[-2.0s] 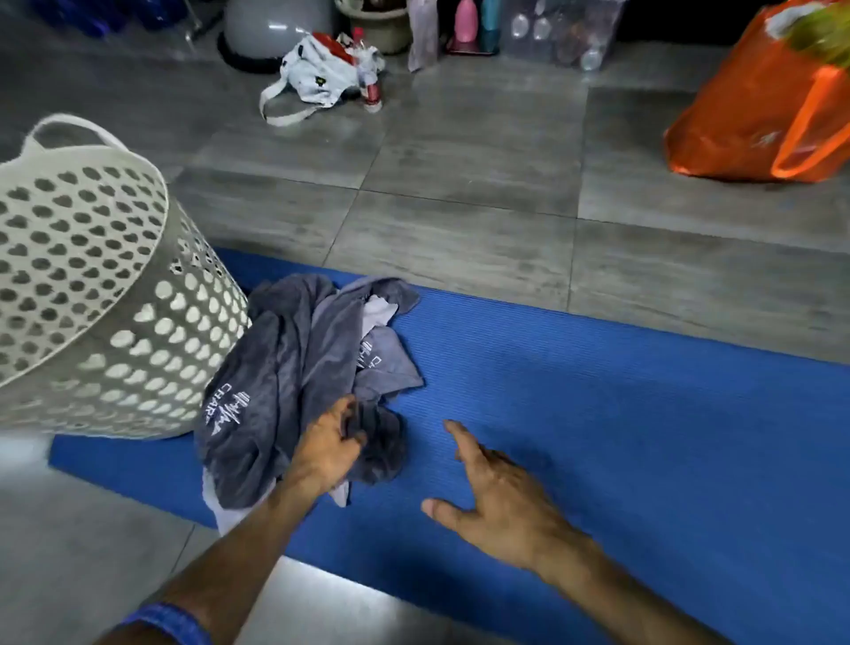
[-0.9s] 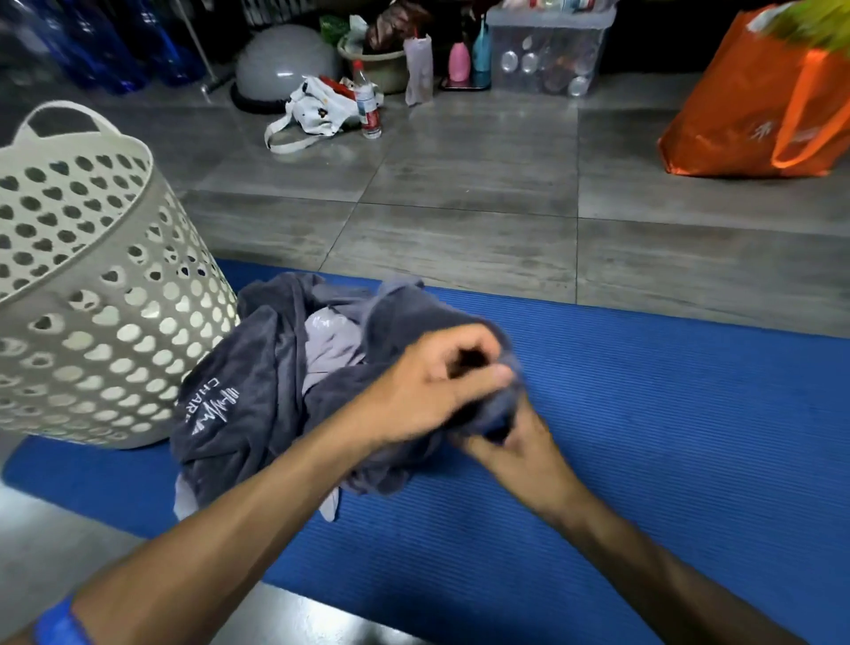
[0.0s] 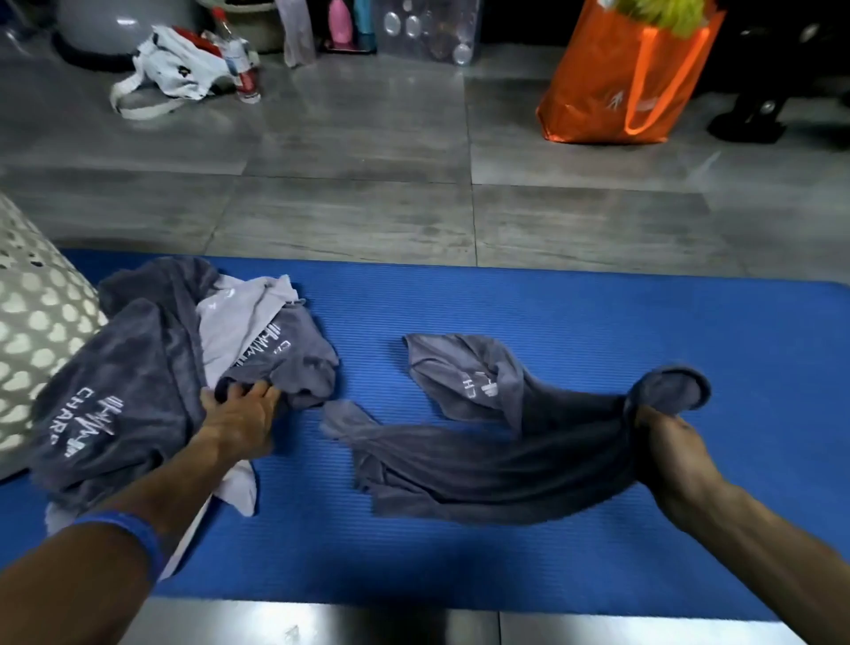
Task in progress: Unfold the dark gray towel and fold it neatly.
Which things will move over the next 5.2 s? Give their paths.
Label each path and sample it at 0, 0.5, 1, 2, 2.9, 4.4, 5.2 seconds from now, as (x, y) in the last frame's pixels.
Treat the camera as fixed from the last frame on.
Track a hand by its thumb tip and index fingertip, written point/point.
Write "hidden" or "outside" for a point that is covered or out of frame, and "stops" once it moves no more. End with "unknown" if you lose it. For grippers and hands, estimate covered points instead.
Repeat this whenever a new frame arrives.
dark gray towel with white logo: (518, 446) (471, 436) (464, 433) (464, 433) (553, 444) (604, 417) (612, 287)
left hand: (272, 441)/(279, 393) (289, 426)/(279, 398) (295, 476)/(284, 414) (359, 545)/(339, 456) (604, 381)/(593, 378) (412, 367)/(407, 336) (416, 351)/(424, 335)
right hand: (627, 417)/(613, 417) (525, 396)/(538, 362) (530, 558)/(503, 486) (532, 532)/(527, 456) (586, 393)/(591, 376) (774, 402)/(782, 397) outside

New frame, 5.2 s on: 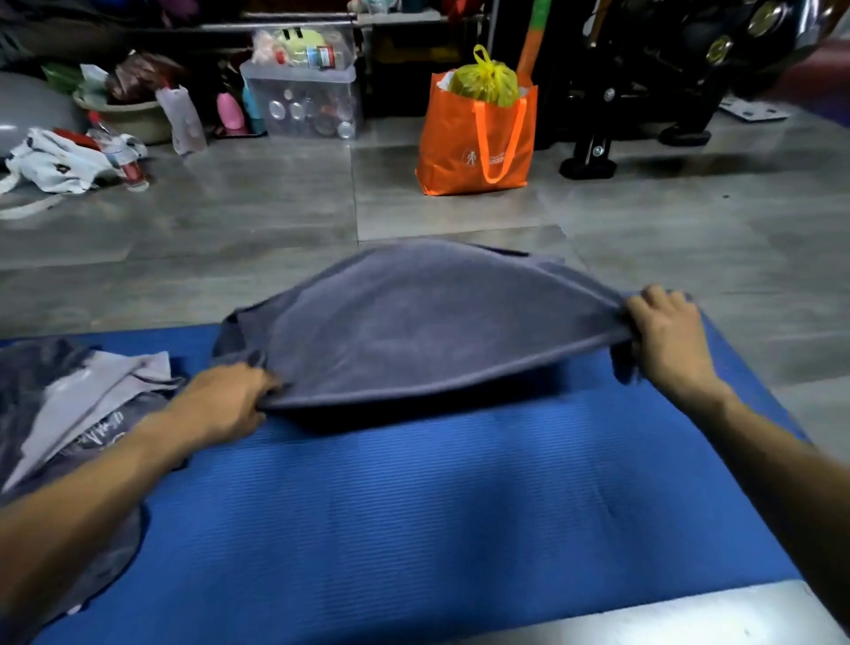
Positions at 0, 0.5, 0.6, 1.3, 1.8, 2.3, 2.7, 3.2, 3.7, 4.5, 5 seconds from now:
dark gray towel with white logo: (432, 323) (458, 443) (452, 442) (420, 438) (505, 453) (532, 465) (514, 461) (456, 481) (446, 484) (445, 492) (480, 467)
left hand: (265, 411)/(276, 395) (381, 500)/(396, 477) (410, 489)/(425, 468) (486, 551)/(498, 545) (524, 542)/(532, 526) (310, 507)/(312, 483) (307, 474)/(291, 482) (248, 569)/(243, 544) (238, 596)/(235, 579) (214, 572)/(209, 562) outside/(255, 596)
right hand: (637, 346)/(634, 322) (611, 502)/(608, 473) (612, 501)/(606, 474) (687, 490)/(698, 481) (656, 486)/(664, 461) (358, 547)/(341, 508) (372, 485)/(341, 474) (278, 382)/(297, 369) (277, 381)/(278, 369) (276, 385)/(274, 380) (341, 515)/(319, 477)

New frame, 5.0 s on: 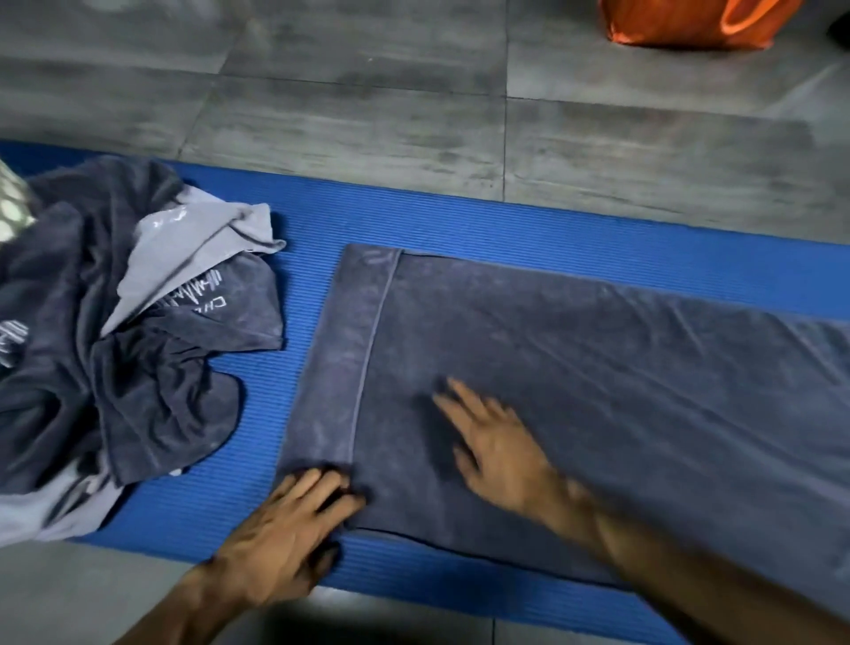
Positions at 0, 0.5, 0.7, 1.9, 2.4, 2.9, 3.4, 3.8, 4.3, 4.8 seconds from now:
left hand: (328, 561)/(355, 512) (401, 550)/(424, 477) (530, 510)/(562, 471) (712, 458)/(770, 395) (708, 448)/(774, 393) (709, 495)/(774, 450) (637, 525)/(682, 505) (471, 472)/(529, 442) (319, 490)/(347, 457) (351, 457)/(346, 418)
right hand: (459, 455)/(436, 403) (576, 552)/(566, 512) (681, 574)/(668, 543) (848, 366)/outside (840, 435)/outside outside (663, 557)/(670, 504) (572, 505)/(556, 451) (417, 463)/(408, 415) (327, 374)/(310, 332)

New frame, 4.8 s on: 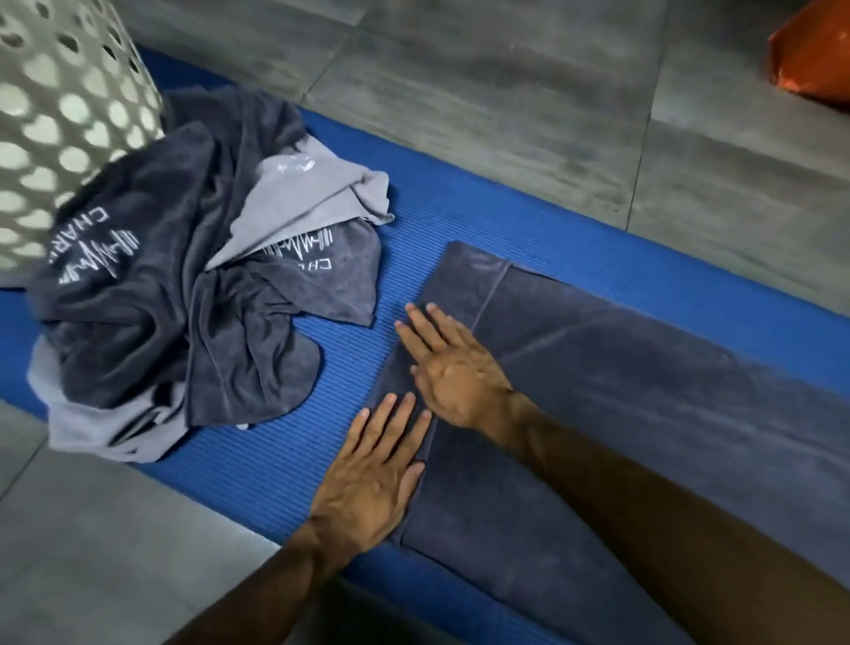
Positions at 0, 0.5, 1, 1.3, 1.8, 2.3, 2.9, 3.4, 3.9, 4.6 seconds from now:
dark gray towel with white logo: (618, 459) (618, 459) (602, 470) (628, 477) (648, 486) (647, 486) (656, 488) (656, 488) (653, 487) (725, 517)
left hand: (420, 461)/(418, 417) (403, 451)/(398, 400) (413, 462)/(395, 447) (456, 554)/(476, 515) (422, 562)/(447, 526) (441, 590)/(454, 559) (476, 523)/(482, 467) (488, 562)/(495, 484) (497, 554)/(508, 489) (502, 525)/(491, 506)
right hand: (412, 368)/(404, 319) (443, 271)/(465, 239) (455, 287)/(464, 311) (546, 345)/(561, 339) (528, 348)/(528, 316) (545, 321)/(554, 285) (522, 369)/(513, 326) (496, 300)/(513, 265) (571, 306)/(577, 303) (530, 365)/(542, 384)

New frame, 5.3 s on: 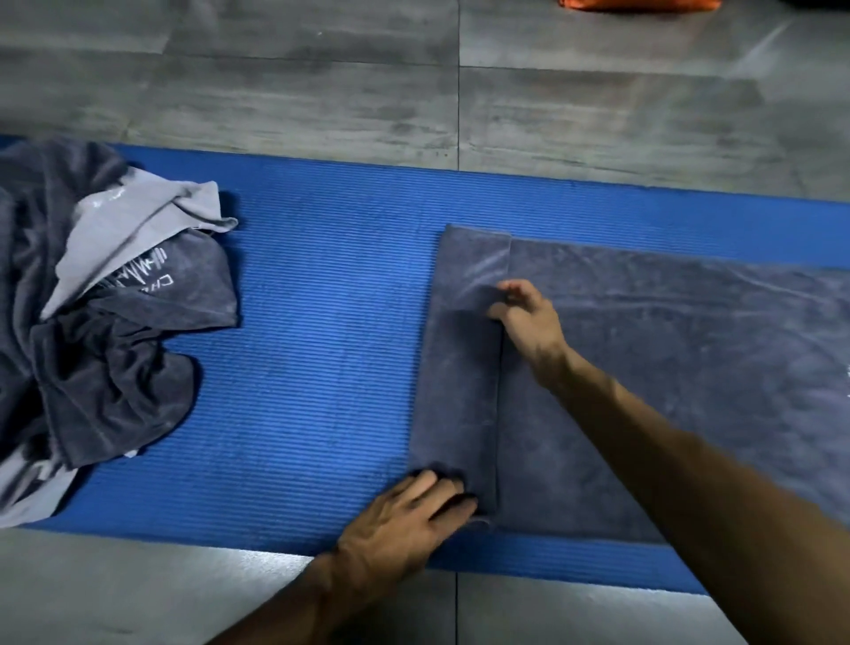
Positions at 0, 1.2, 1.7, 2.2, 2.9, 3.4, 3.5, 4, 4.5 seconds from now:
dark gray towel with white logo: (631, 392) (610, 384) (602, 376) (529, 359) (627, 381) (633, 387) (630, 385) (620, 376) (601, 373)
left hand: (442, 532)/(474, 500) (470, 499)/(495, 446) (443, 412)/(422, 412) (353, 447)/(332, 417) (429, 516)/(446, 475) (410, 523)/(422, 501) (414, 525)/(420, 506) (449, 463)/(461, 416) (429, 427)/(417, 390)
right hand: (486, 305)/(491, 289) (436, 290)/(447, 252) (425, 302)/(443, 301) (352, 267)/(367, 286) (486, 397)/(484, 399) (466, 480)/(464, 466) (476, 463)/(485, 471) (428, 333)/(432, 289) (416, 295)/(436, 288)

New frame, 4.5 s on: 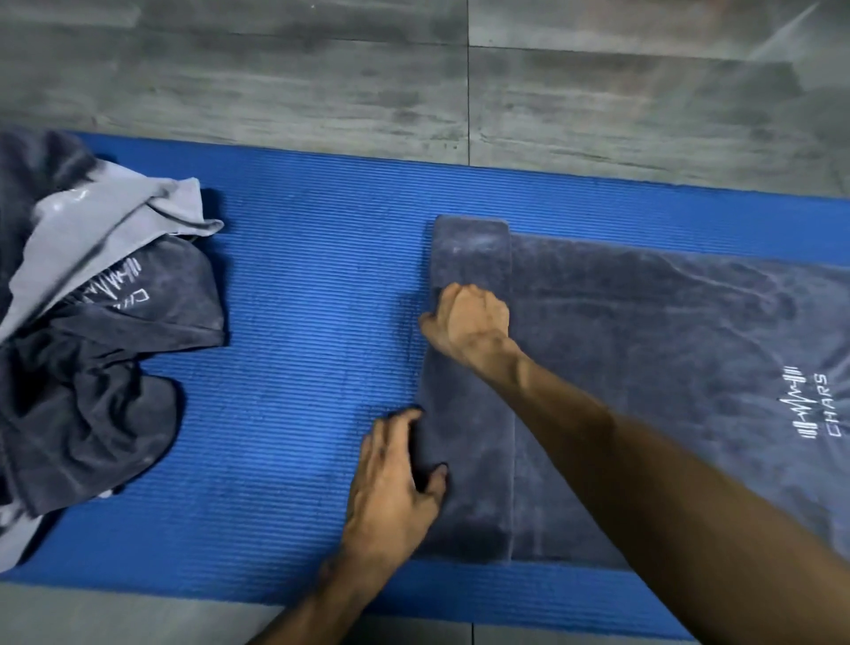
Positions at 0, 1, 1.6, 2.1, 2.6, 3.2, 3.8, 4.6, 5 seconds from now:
dark gray towel with white logo: (637, 406) (732, 425) (718, 419) (496, 388) (498, 395) (504, 390) (492, 380) (502, 378) (541, 394)
left hand: (442, 464)/(427, 420) (558, 502)/(531, 471) (533, 506)/(527, 479) (292, 501)/(286, 461) (330, 499)/(338, 442) (342, 453)/(343, 421) (381, 454)/(380, 397) (321, 452)/(300, 444) (401, 505)/(402, 444)
right hand: (425, 310)/(446, 300) (625, 394)/(627, 393) (507, 328)/(525, 322) (316, 320)/(322, 310) (363, 488)/(381, 452) (378, 450)/(382, 443) (345, 265)/(360, 216) (286, 355)/(320, 346) (413, 348)/(436, 369)

